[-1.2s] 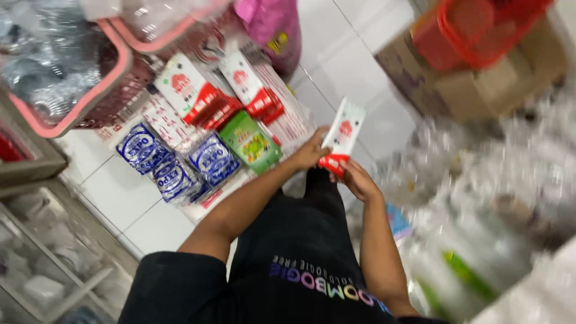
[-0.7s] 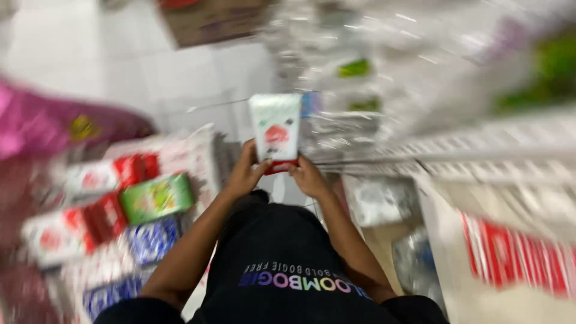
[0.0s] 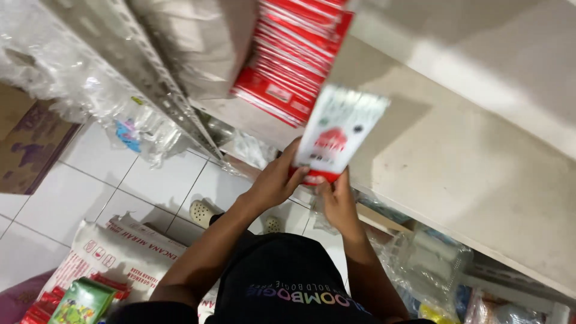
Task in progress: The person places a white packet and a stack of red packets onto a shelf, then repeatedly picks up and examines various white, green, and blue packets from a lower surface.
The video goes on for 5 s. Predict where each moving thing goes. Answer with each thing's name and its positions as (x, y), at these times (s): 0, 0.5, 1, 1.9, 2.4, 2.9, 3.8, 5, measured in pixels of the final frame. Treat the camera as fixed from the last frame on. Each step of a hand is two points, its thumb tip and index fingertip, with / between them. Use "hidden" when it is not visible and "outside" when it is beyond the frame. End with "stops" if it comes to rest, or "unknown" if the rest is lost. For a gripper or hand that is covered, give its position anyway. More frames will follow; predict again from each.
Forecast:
white and red packet: (335, 137) (346, 65) (374, 105) hidden hidden hidden hidden (303, 51)
white and red packet: outside outside outside outside outside outside (69, 289) (308, 117)
left hand: (305, 169)/(302, 137) (337, 133)/(340, 108) (271, 177)/(278, 162) outside outside outside (88, 298)/(58, 296) (294, 147)/(290, 123)
right hand: (319, 177)/(328, 157) (344, 91)/(351, 84) (379, 106)/(383, 93) (66, 313)/(72, 311) outside outside (92, 284)/(100, 279) (312, 155)/(311, 143)

